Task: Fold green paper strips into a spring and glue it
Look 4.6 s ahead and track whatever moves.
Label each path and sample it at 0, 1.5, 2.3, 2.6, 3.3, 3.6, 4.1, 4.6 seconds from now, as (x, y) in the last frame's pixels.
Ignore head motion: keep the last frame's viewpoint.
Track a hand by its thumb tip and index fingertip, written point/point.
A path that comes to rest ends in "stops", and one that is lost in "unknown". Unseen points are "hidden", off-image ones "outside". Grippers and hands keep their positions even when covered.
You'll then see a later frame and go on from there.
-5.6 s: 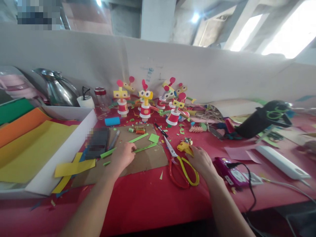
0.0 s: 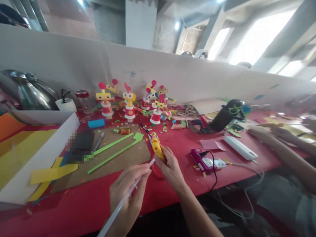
yellow hot glue gun: (157, 146) (150, 153) (160, 149) (161, 154) (164, 159) (165, 160) (163, 160) (160, 158)
long translucent glue stick: (123, 201) (130, 206) (214, 189) (216, 176) (220, 177) (235, 179) (236, 177) (219, 183)
left hand: (146, 177)/(151, 171) (143, 167)/(151, 161) (158, 154)/(156, 150) (162, 164)/(161, 160) (164, 167)/(161, 161) (165, 169)/(161, 166) (163, 169)/(161, 165) (161, 167)/(160, 161)
right hand: (156, 156)/(154, 147) (153, 163)/(150, 147) (161, 157)/(158, 152) (162, 165)/(158, 158) (186, 161)/(183, 160) (185, 160)/(183, 161) (181, 158)/(179, 157) (171, 162)/(171, 151)

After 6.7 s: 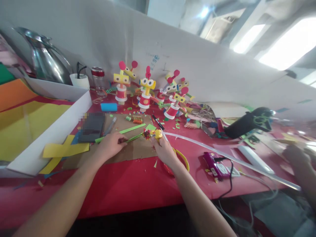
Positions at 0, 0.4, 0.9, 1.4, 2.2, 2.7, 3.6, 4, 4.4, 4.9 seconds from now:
yellow hot glue gun: (156, 135) (161, 131) (149, 138) (165, 133) (185, 136) stops
long translucent glue stick: (231, 158) (235, 151) (232, 161) (239, 151) (207, 141) stops
green paper strip: (132, 139) (136, 137) (127, 141) (130, 138) (167, 111) (161, 115) (155, 118) (154, 113) (178, 117) (154, 115)
left hand: (126, 142)/(127, 141) (126, 143)/(128, 141) (117, 147)/(125, 142) (118, 146)/(124, 142) (139, 130)/(140, 124) (141, 135)/(141, 137) (134, 132)/(133, 135) (129, 127)/(128, 131) (140, 131)/(143, 129) (137, 124)/(133, 129)
right hand: (153, 137)/(153, 143) (158, 133)/(157, 138) (146, 142)/(146, 146) (161, 134)/(161, 140) (156, 126)/(153, 124) (140, 133)/(139, 134) (157, 123)/(157, 127) (175, 118)/(174, 119) (151, 127)/(149, 128) (153, 127)/(152, 128)

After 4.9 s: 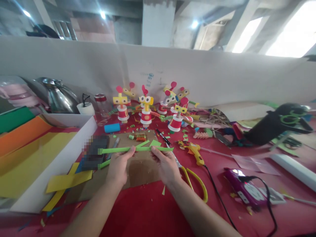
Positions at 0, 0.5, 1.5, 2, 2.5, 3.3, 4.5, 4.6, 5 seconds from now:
green paper strip: (137, 149) (124, 146) (141, 135) (137, 125) (148, 130) (154, 127) (159, 124) (161, 126) (164, 125)
green paper strip: (138, 146) (138, 146) (129, 153) (123, 133) (113, 142) (114, 145) (103, 150) (106, 148) (106, 146)
left hand: (136, 147)/(134, 152) (126, 142)/(123, 148) (121, 162)/(120, 161) (128, 143)/(125, 140) (146, 154)/(145, 144) (150, 152)/(149, 149) (147, 150)/(145, 146) (147, 152)/(145, 148) (148, 153)/(145, 154)
right hand: (153, 148)/(153, 148) (152, 149)/(150, 147) (151, 150)/(151, 152) (151, 152)/(151, 146) (145, 155)/(148, 156) (151, 150)/(152, 149) (150, 152)/(152, 148) (153, 149)/(155, 144) (157, 145)/(157, 147)

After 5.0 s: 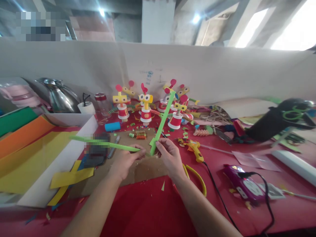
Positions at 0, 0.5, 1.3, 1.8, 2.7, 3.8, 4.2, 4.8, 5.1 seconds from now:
green paper strip: (162, 122) (164, 122) (158, 123) (155, 118) (140, 124) (148, 120) (148, 122) (119, 133) (124, 136)
green paper strip: (107, 144) (109, 141) (115, 142) (113, 142) (108, 143) (112, 147) (112, 148) (88, 147) (97, 146)
left hand: (147, 150)/(144, 151) (146, 149)/(143, 148) (148, 152)/(144, 149) (148, 151)/(144, 148) (140, 145)/(137, 143) (148, 150)/(144, 148) (147, 148)/(146, 146) (137, 142)/(135, 140) (139, 143)/(137, 141)
right hand: (156, 142)/(156, 144) (152, 146)/(154, 144) (150, 149)/(152, 143) (150, 150)/(150, 143) (147, 154)/(143, 152) (149, 151)/(146, 147) (149, 151)/(147, 146) (160, 150)/(158, 149) (194, 154)/(196, 152)

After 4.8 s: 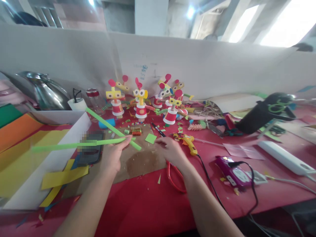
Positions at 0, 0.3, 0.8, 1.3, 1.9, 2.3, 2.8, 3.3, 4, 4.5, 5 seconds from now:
yellow hot glue gun: (188, 142) (188, 141) (169, 148) (158, 150) (157, 149) (157, 148) (156, 148) (155, 148) (165, 141) (179, 141) (178, 146)
long translucent glue stick: (217, 144) (220, 146) (219, 150) (224, 143) (228, 142) (227, 140) (227, 139) (225, 133) (232, 126) (232, 144) (201, 142)
green paper strip: (114, 129) (120, 132) (123, 134) (124, 132) (124, 132) (125, 132) (125, 132) (124, 131) (122, 132) (109, 122) (126, 124)
green paper strip: (81, 145) (91, 143) (103, 142) (105, 141) (106, 140) (107, 140) (107, 140) (107, 140) (102, 141) (77, 138) (99, 140)
left hand: (133, 137)/(131, 136) (135, 139)/(133, 137) (138, 144)/(136, 142) (137, 145)/(137, 143) (137, 146)/(137, 143) (137, 145)/(137, 143) (137, 146)/(137, 143) (137, 146)/(137, 143) (135, 143)/(135, 141) (124, 134)/(125, 132) (135, 141)/(136, 139)
right hand: (156, 145)/(154, 144) (189, 147)/(191, 146) (166, 152)/(168, 154) (159, 155)/(160, 151) (159, 156)/(162, 152) (159, 155)/(162, 152) (158, 155)/(162, 152) (157, 154)/(160, 150) (166, 146)/(170, 147) (175, 138)/(179, 140) (140, 145)/(139, 150)

